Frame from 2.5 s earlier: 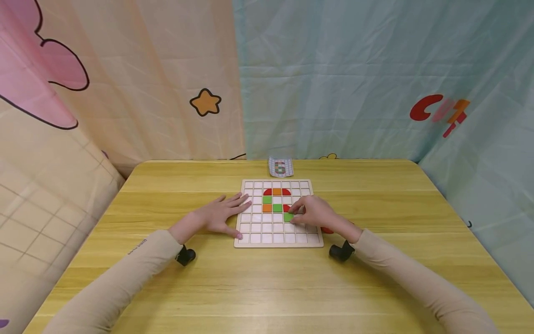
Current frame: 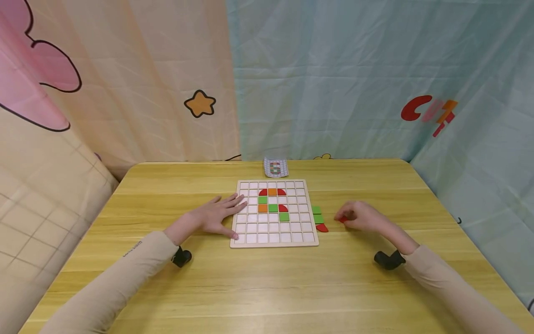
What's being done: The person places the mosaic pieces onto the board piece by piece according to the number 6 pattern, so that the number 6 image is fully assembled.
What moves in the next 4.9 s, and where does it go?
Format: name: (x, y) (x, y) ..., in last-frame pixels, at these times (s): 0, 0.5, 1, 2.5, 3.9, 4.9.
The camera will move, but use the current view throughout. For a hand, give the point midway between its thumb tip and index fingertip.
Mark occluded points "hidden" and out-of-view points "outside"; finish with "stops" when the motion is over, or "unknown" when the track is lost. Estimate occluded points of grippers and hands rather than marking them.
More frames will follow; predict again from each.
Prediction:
red quarter-circle tile: (343, 220) (344, 219) (343, 218) (308, 214) (285, 225) (284, 226)
right hand: (339, 222) (343, 221) (340, 221) (303, 219) (282, 229) (281, 228)

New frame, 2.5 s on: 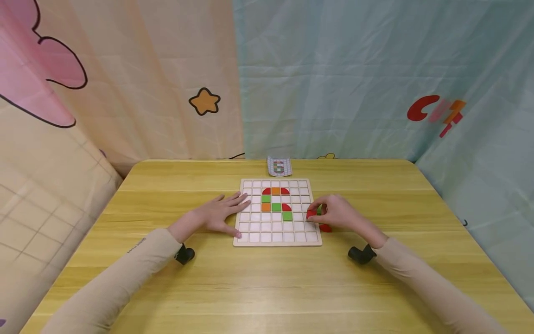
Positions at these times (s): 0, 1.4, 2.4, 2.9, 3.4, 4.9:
red quarter-circle tile: (311, 213) (289, 224) stops
right hand: (306, 218) (285, 229) (284, 227) (296, 219) (315, 212) (322, 208)

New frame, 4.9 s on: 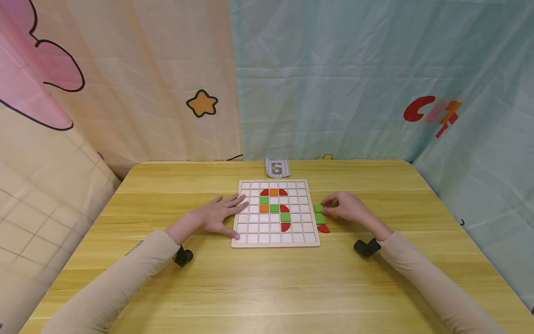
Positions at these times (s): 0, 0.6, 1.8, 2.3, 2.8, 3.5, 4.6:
green square tile: (319, 208) (319, 208) (305, 209) (291, 214) (283, 219) (276, 226) (275, 227)
right hand: (320, 209) (321, 209) (305, 213) (292, 218) (283, 223) (277, 229) (284, 223)

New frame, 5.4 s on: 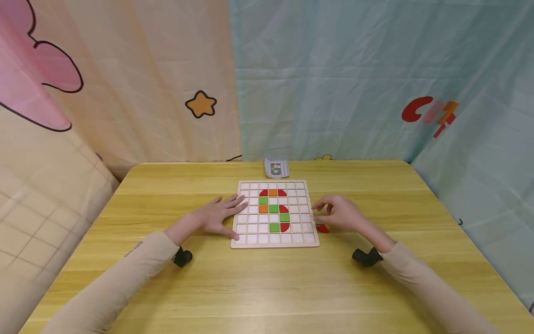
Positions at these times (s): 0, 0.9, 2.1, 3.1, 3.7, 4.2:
red quarter-circle tile: (322, 229) (322, 228) (322, 228) (306, 218) (287, 218) (275, 221)
right hand: (311, 217) (323, 231) (324, 231) (307, 222) (288, 222) (276, 225)

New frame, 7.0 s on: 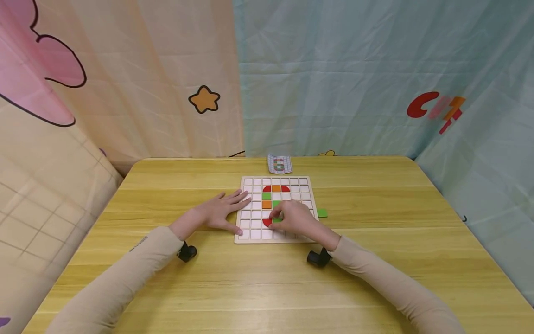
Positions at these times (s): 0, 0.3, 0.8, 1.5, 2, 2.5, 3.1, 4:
green square tile: (322, 213) (322, 213) (322, 213) (322, 213) (322, 213) (322, 213) (323, 212) (308, 206)
right hand: (267, 225) (272, 220) (292, 211) (319, 208) (323, 214) (323, 214) (324, 214) (308, 210)

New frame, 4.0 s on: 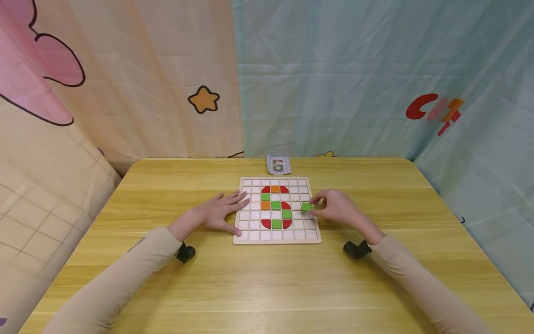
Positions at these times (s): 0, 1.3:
green square tile: (307, 207) (273, 213)
right hand: (307, 211) (272, 215)

